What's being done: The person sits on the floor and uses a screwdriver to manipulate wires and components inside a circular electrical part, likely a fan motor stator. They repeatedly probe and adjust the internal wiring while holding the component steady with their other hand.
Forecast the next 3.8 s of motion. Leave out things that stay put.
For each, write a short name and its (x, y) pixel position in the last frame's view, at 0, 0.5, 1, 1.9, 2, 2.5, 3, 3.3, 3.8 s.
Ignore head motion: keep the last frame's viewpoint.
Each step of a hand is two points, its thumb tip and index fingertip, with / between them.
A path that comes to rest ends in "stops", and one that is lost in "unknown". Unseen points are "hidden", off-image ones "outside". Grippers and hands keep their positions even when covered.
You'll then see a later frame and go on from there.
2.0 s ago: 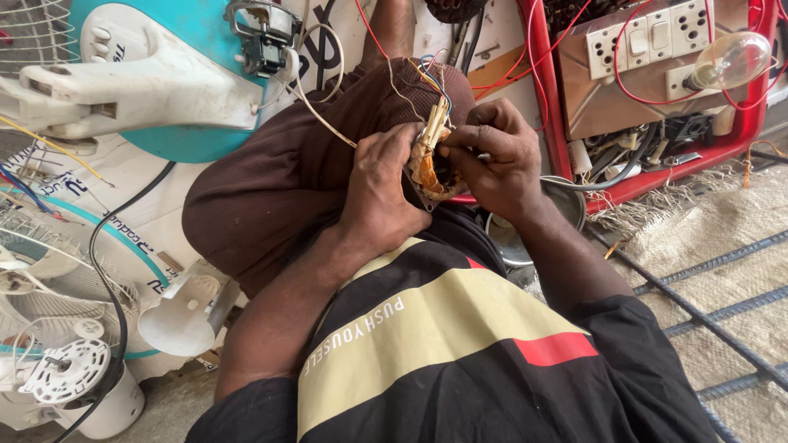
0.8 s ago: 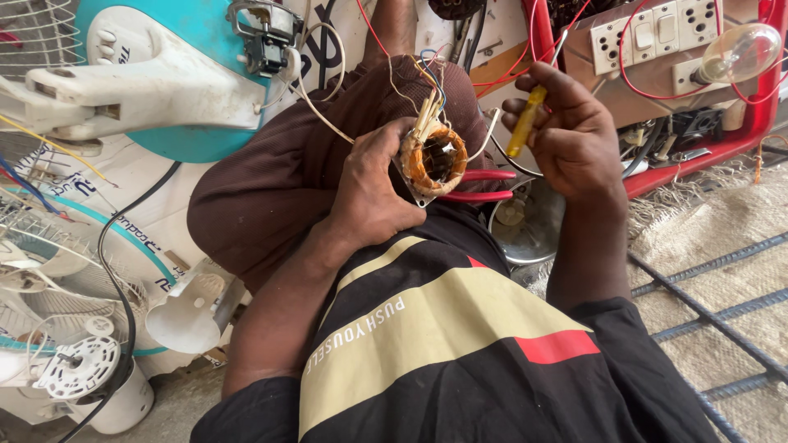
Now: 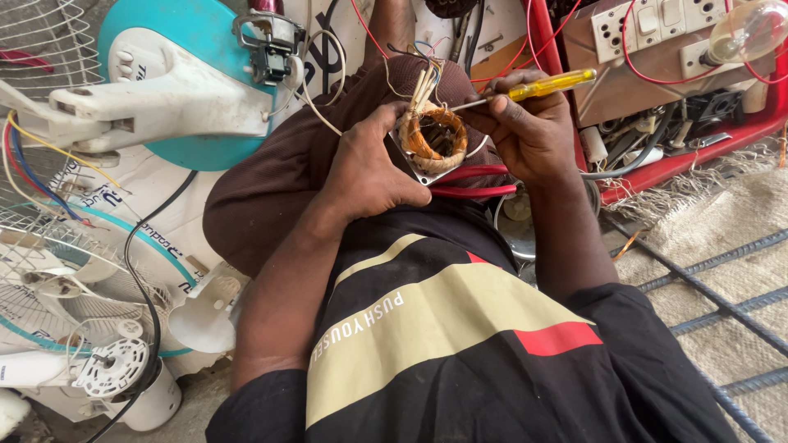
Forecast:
yellow-handled screwdriver: (529, 90) (525, 93) (519, 95) (520, 106) (517, 108) (510, 125) (517, 118) (522, 119) (525, 120)
right hand: (505, 100)/(508, 81) (491, 102)/(497, 83) (487, 108)/(492, 90) (487, 123)/(498, 102) (480, 126)/(490, 108) (469, 145)/(478, 131) (482, 137)/(492, 122) (488, 135)/(500, 120) (486, 135)/(501, 128)

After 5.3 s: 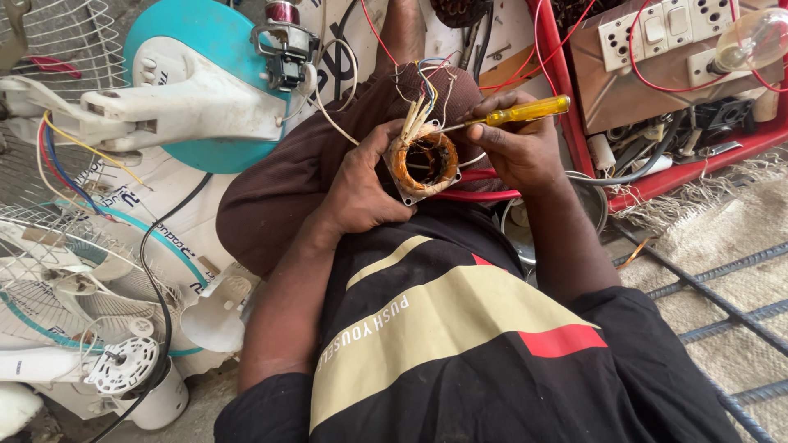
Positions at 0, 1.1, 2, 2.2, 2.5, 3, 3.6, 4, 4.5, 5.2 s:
copper-wound motor stator with lead wires: (424, 160) (417, 157) (438, 141) (430, 140) (428, 136) (440, 125) (437, 123) (441, 118) (436, 115) (438, 109)
yellow-handled screwdriver: (507, 116) (527, 88) (544, 95) (520, 101) (535, 109) (534, 161) (544, 154) (540, 156) (602, 105) (565, 89)
left hand: (413, 207)/(414, 125) (408, 207)/(409, 120) (430, 181)/(419, 93) (429, 179)/(415, 94) (430, 175)/(412, 90) (440, 155)/(411, 77) (454, 77)/outside (424, 68)/(405, 22) (406, 62)/(395, 31) (398, 46)/(394, 35)
right hand: (478, 129)/(487, 107) (498, 94)/(508, 82) (489, 105)/(478, 88) (466, 116)/(459, 93) (481, 110)/(480, 99) (479, 175)/(486, 164) (487, 157)/(494, 145) (489, 160)/(485, 150) (545, 87)/(552, 56) (517, 80)/(520, 72)

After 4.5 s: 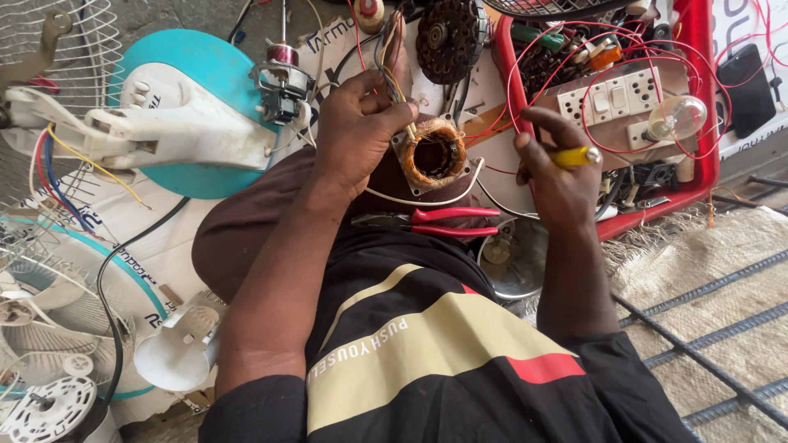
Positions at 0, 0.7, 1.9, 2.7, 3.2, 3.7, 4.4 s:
yellow-handled screwdriver: (564, 158) (534, 143) (531, 143) (462, 170) (480, 168) (500, 128) (525, 119)
left hand: (412, 107)/(402, 83) (404, 94)/(399, 85) (409, 87)/(398, 85) (416, 92)/(407, 92) (413, 89)/(405, 87) (416, 89)/(395, 84) (390, 95)/(390, 92)
right hand: (521, 140)/(526, 117) (497, 133)/(499, 127) (498, 136)/(502, 126) (438, 152)/(447, 134) (441, 146)/(453, 138) (455, 121)/(464, 117) (488, 102)/(490, 107)

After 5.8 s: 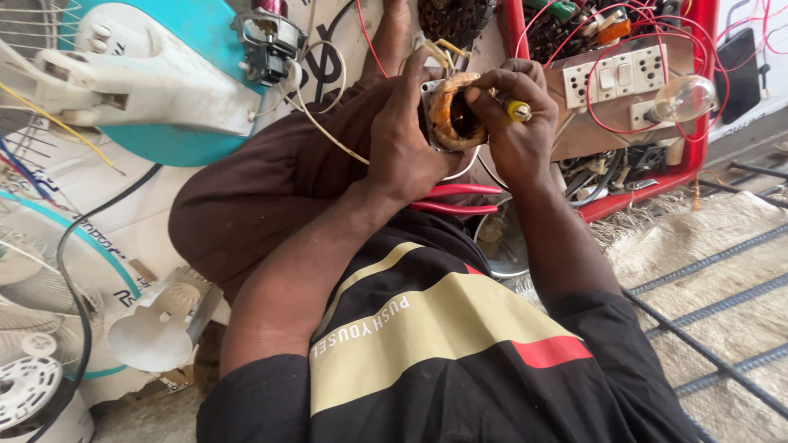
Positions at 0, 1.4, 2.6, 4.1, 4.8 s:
copper-wound motor stator with lead wires: (456, 113) (468, 116) (451, 139) (432, 142) (420, 135)
yellow-handled screwdriver: (513, 108) (511, 128) (559, 130) (541, 130) (495, 121)
left hand: (475, 141)/(422, 44) (480, 138)/(474, 61) (449, 152)/(455, 94) (418, 156)/(432, 106) (414, 154)/(423, 96)
right hand: (470, 96)/(478, 87) (489, 107)/(491, 95) (567, 106)/(544, 104) (520, 126)/(526, 120) (454, 138)/(460, 102)

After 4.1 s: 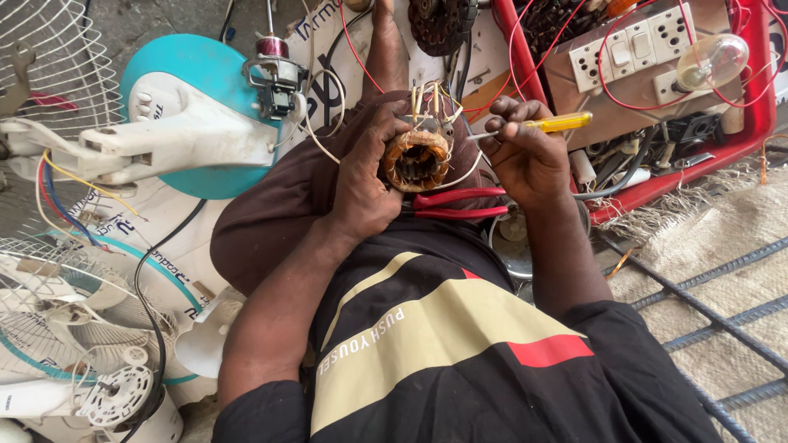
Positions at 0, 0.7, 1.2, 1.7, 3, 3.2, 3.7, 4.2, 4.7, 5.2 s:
copper-wound motor stator with lead wires: (417, 159) (408, 153) (400, 145) (396, 143) (404, 142) (412, 153) (415, 158) stops
yellow-handled screwdriver: (537, 127) (490, 123) (495, 119) (488, 112) (538, 99) (562, 92) (572, 101) (532, 117) (549, 106) (484, 95)
left hand: (410, 173)/(408, 126) (408, 170)/(400, 117) (412, 176)/(393, 108) (409, 180)/(390, 106) (412, 174)/(393, 106) (419, 184)/(399, 124) (417, 180)/(400, 125) stops
right hand: (513, 126)/(519, 119) (450, 147)/(448, 111) (454, 131)/(462, 117) (454, 123)/(458, 106) (515, 98)/(507, 91) (530, 91)/(539, 69) (538, 108)/(598, 33) (507, 126)/(527, 73) (524, 116)/(537, 88) (452, 115)/(449, 95)

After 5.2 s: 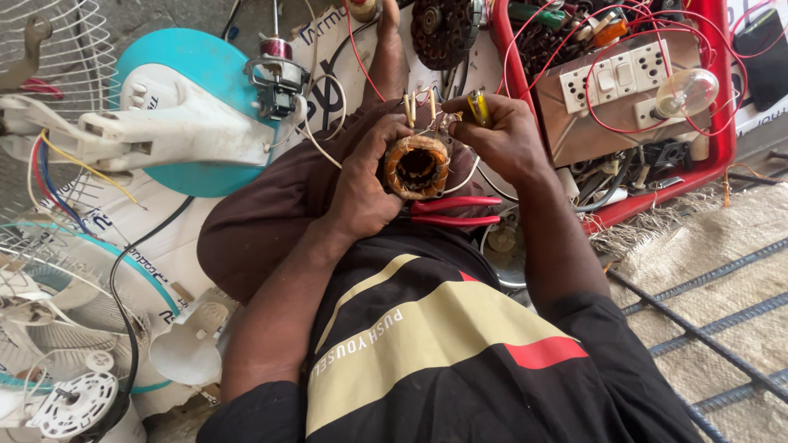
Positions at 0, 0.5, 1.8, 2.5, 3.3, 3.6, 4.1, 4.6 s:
copper-wound motor stator with lead wires: (416, 165) (415, 163) (422, 164) (405, 231) (424, 164) (422, 165) (425, 164) (428, 163)
yellow-handled screwdriver: (480, 111) (466, 77) (514, 95) (473, 166) (511, 85) (509, 97) (473, 76) (494, 78)
left hand: (421, 187)/(409, 132) (412, 188)/(405, 124) (419, 93)/(385, 62) (389, 179)/(379, 155) (410, 93)/(397, 45) (413, 96)/(390, 61) (411, 92)/(418, 76) (414, 97)/(414, 71)
right hand: (450, 127)/(447, 108) (428, 93)/(447, 88) (486, 93)/(484, 74) (442, 170)/(443, 170) (464, 103)/(480, 74) (462, 112)/(476, 76) (423, 107)/(440, 65) (438, 90)/(458, 75)

